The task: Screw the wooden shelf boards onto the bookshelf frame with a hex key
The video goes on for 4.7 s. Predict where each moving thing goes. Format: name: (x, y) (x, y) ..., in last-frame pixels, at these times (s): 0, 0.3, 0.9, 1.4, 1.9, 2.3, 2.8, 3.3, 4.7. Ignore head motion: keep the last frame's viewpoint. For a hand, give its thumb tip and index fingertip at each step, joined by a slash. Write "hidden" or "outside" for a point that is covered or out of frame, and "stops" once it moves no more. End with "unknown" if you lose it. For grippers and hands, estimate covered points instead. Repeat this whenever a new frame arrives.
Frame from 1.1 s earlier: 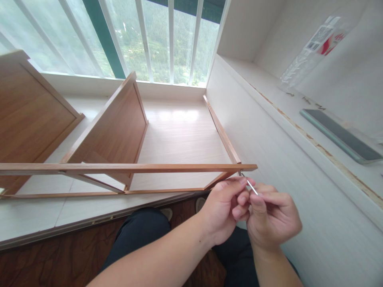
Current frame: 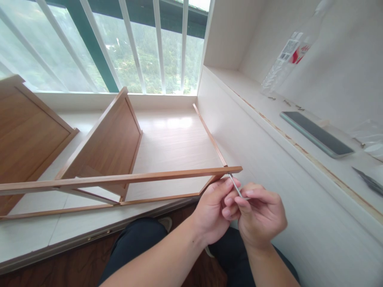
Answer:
left hand: (233, 179)/(235, 193) (234, 178)/(232, 195) (232, 179)/(235, 186) (231, 179)/(232, 190) (231, 179)/(236, 183) (234, 180)/(239, 188) stops
right hand: (236, 197)/(249, 197) (236, 196)/(250, 195) (234, 197)/(253, 200) (237, 196)/(250, 197) (233, 197)/(240, 206) (232, 200)/(239, 208) (234, 197)/(249, 196) (236, 197)/(246, 199) (235, 198)/(250, 197)

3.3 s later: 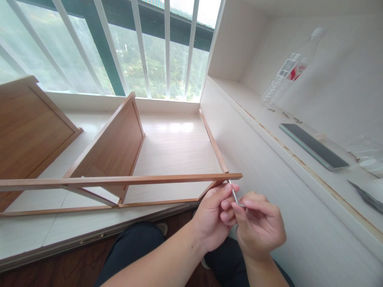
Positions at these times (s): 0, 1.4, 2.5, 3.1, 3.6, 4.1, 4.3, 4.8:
left hand: (232, 185)/(237, 192) (233, 185)/(237, 194) (233, 186)/(238, 196) (232, 186)/(235, 199) (232, 186)/(238, 193) (233, 186)/(240, 193) (233, 186)/(240, 197) (231, 186)/(239, 202)
right hand: (236, 204)/(246, 207) (235, 205)/(250, 205) (237, 206)/(249, 207) (236, 205)/(245, 206) (235, 205)/(237, 215) (237, 204)/(236, 215) (237, 205)/(235, 215) (234, 207)/(233, 210)

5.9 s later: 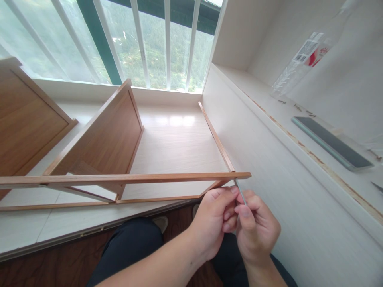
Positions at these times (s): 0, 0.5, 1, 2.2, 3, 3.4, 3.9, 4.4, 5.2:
left hand: (238, 186)/(241, 205) (237, 186)/(238, 207) (231, 186)/(234, 204) (237, 184)/(249, 187) (238, 179)/(247, 189) (238, 182)/(246, 192) (238, 184)/(245, 195) (240, 183)/(246, 194) (240, 182)/(249, 193)

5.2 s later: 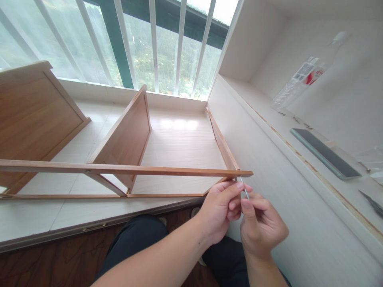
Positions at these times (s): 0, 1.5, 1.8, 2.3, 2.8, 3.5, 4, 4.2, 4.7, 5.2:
right hand: (242, 201)/(243, 207) (245, 199)/(247, 199) (245, 198)/(247, 198) (245, 195)/(242, 206) (244, 196)/(239, 203) (245, 199)/(250, 196) (244, 199)/(259, 195) (245, 199)/(263, 196) (245, 198)/(261, 198) (246, 196)/(252, 200)

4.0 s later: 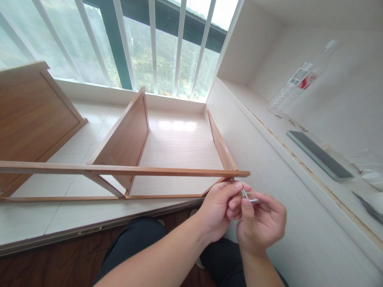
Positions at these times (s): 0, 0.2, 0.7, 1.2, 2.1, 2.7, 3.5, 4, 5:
left hand: (243, 183)/(249, 191) (243, 184)/(249, 191) (243, 183)/(250, 192) (241, 184)/(247, 194) (239, 186)/(243, 199) (241, 186)/(246, 197) (242, 181)/(248, 193) (244, 181)/(249, 195) (241, 181)/(246, 194)
right hand: (243, 201)/(257, 197) (244, 201)/(261, 198) (244, 199)/(259, 199) (245, 198)/(251, 201) (242, 201)/(243, 204) (246, 204)/(256, 201) (248, 200)/(257, 200) (249, 200)/(259, 201) (241, 199)/(239, 209)

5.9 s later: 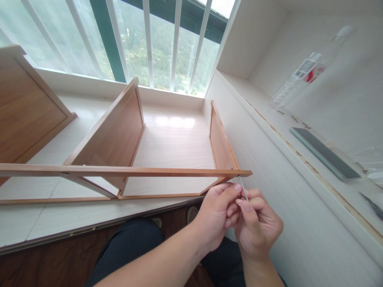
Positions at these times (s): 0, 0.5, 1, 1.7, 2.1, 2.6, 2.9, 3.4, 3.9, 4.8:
silver hex key: (244, 189) (247, 192) (245, 191) (247, 190) (243, 180) (242, 180) (242, 180) (246, 182) (242, 181) (242, 178)
left hand: (241, 184)/(244, 199) (245, 185)/(250, 196) (245, 186)/(245, 197) (238, 187)/(239, 200) (242, 187)/(243, 192) (242, 184)/(242, 189) (242, 178)/(246, 186) (248, 178)/(250, 183) (246, 176)/(247, 183) (245, 176)/(245, 186)
right hand: (243, 202)/(238, 211) (245, 202)/(241, 214) (244, 201)/(238, 203) (241, 202)/(235, 210) (242, 195)/(242, 204) (241, 194)/(241, 195) (240, 193)/(237, 202) (248, 190)/(240, 198) (241, 195)/(248, 189) (248, 190)/(247, 193)

